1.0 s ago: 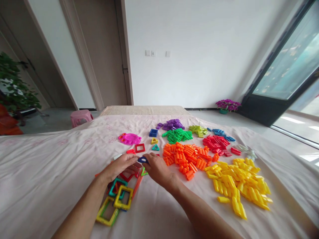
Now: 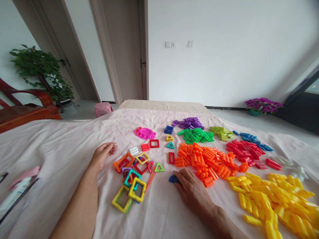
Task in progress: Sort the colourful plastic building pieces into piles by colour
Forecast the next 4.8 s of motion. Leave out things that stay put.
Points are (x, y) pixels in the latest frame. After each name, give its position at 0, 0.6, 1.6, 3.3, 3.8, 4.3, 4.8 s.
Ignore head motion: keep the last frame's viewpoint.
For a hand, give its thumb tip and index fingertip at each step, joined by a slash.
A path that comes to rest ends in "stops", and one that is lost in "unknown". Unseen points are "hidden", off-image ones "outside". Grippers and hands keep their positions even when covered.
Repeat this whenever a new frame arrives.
red ribbed block: (145, 147) (145, 147) (145, 147) (183, 143) (228, 144) hidden hidden
red semicircle tile: (151, 166) (151, 166) (152, 166) (159, 154) stops
right hand: (177, 182)/(172, 174) (179, 182)/(173, 175) (150, 171)/(155, 164) (185, 145)/(187, 148) (231, 147)/(229, 147) (246, 147)/(242, 144) (156, 147)/(152, 143)

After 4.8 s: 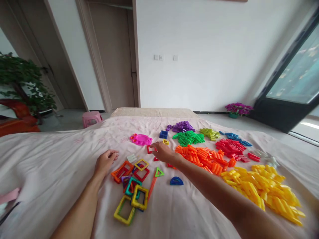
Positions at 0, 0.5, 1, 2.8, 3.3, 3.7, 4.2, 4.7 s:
pink round plastic toy: (141, 139) (136, 137) (126, 146) (140, 138) stops
white ribbed block: (132, 158) (132, 158) hidden (148, 150) hidden hidden hidden hidden
left hand: (116, 154)/(117, 153) (116, 152)/(118, 152) (121, 152)/(122, 144) unknown
right hand: (154, 152)/(150, 148) (141, 142)/(142, 141) (131, 143)/(128, 150) (150, 153)/(150, 150) unknown

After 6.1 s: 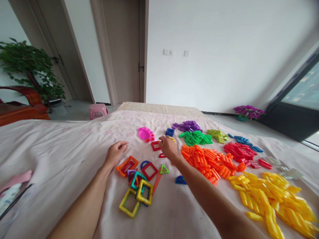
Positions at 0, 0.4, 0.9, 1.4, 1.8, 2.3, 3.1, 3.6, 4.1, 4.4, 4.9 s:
red square tile: (150, 171) (151, 171) (159, 146) (143, 158) (149, 147) (158, 144) (159, 145) stops
light blue semicircle tile: (145, 165) (145, 165) (142, 160) (139, 155) (133, 148) (133, 148) (150, 153) (184, 175) (183, 178) (189, 174) (186, 179)
left hand: (128, 146)/(128, 144) (127, 146)/(128, 144) (127, 145)/(128, 144) (135, 151)/(137, 143) (133, 149)/(133, 147) stops
right hand: (160, 142)/(159, 141) (154, 165)/(151, 163) (161, 148)/(159, 147) (144, 158)/(140, 158) (153, 148)/(150, 146) (163, 144)/(160, 141) (153, 151)/(150, 147) (188, 174)/(184, 171) (188, 178)/(185, 175) (194, 173)/(190, 173) (185, 186)/(182, 173)

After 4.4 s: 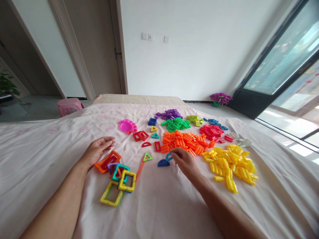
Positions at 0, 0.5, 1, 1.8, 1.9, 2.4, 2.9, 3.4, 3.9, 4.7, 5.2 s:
light blue semicircle tile: (169, 157) (167, 161) (164, 160) hidden hidden hidden hidden hidden (149, 162) stops
purple triangle tile: (112, 167) (112, 167) (112, 167) (112, 167) (112, 167) (112, 167) (112, 167) (112, 167) (112, 167) (129, 149) (126, 141)
red triangle tile: hidden hidden hidden hidden hidden hidden hidden hidden hidden (122, 155) (117, 146)
left hand: (112, 142)/(113, 140) (112, 142)/(113, 140) (112, 142)/(113, 140) (111, 141)/(111, 139) (111, 141)/(111, 139) (111, 141)/(112, 139) (111, 141)/(112, 139) (111, 140)/(112, 139) (111, 141)/(111, 139) (111, 141)/(113, 138) (120, 148)/(121, 146)
right hand: (173, 154)/(170, 155) (166, 167)/(163, 156) (164, 166)/(161, 157) (149, 159)/(145, 159) (152, 157)/(145, 154) (149, 159)/(144, 160) (156, 157)/(150, 151) (149, 158)/(148, 156) (113, 164)/(111, 160) (129, 145)/(130, 145) (129, 140)/(130, 141)

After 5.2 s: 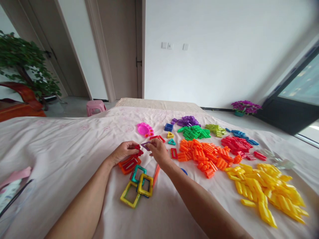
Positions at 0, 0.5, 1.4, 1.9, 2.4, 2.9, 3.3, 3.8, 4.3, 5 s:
purple triangle tile: (145, 145) (166, 155) (166, 158) stops
red semicircle tile: (138, 151) (138, 151) (140, 148) (164, 145) (164, 148) hidden hidden hidden (163, 149) (163, 149)
red triangle tile: (137, 148) (136, 147) (137, 149) (138, 149) (138, 149) (139, 149) (140, 150) (154, 155) stops
small red-orange tile: hidden hidden hidden hidden (136, 150) (136, 150) (137, 150) (137, 150) (138, 149) (163, 148)
left hand: (139, 151)/(139, 148) (137, 149)/(139, 146) (138, 149)/(136, 146) (137, 148)/(137, 145) (136, 148)/(136, 145) (138, 148)/(136, 145) (139, 150)/(136, 147) (138, 148)/(135, 146) (140, 151)/(137, 148) (132, 142)/(132, 141)
right hand: (148, 144)/(149, 145) (168, 154)/(166, 155) (141, 151)/(140, 152) (164, 144)/(162, 143) (165, 147)/(164, 147) (157, 145)/(156, 146) (145, 150)/(141, 150) (160, 150)/(158, 152) (140, 154)/(138, 150) (167, 146)/(165, 145)

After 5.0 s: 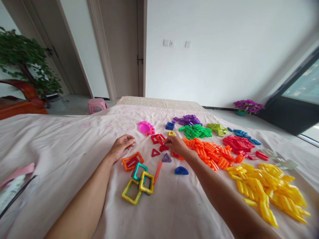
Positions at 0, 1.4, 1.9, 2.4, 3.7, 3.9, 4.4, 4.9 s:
red narrow rectangle tile: (132, 163) (139, 143) (142, 145) (163, 135) (176, 151) stops
left hand: (134, 140)/(133, 139) (134, 141)/(138, 145) (138, 145)/(139, 142) (132, 139)/(134, 138) (130, 138)/(131, 137) stops
right hand: (168, 145)/(166, 144) (144, 143)/(143, 141) (147, 145)/(144, 144) (165, 135)/(163, 138) (181, 148)/(178, 144) (179, 149)/(177, 145) (167, 157)/(165, 152) (161, 168)/(156, 168)

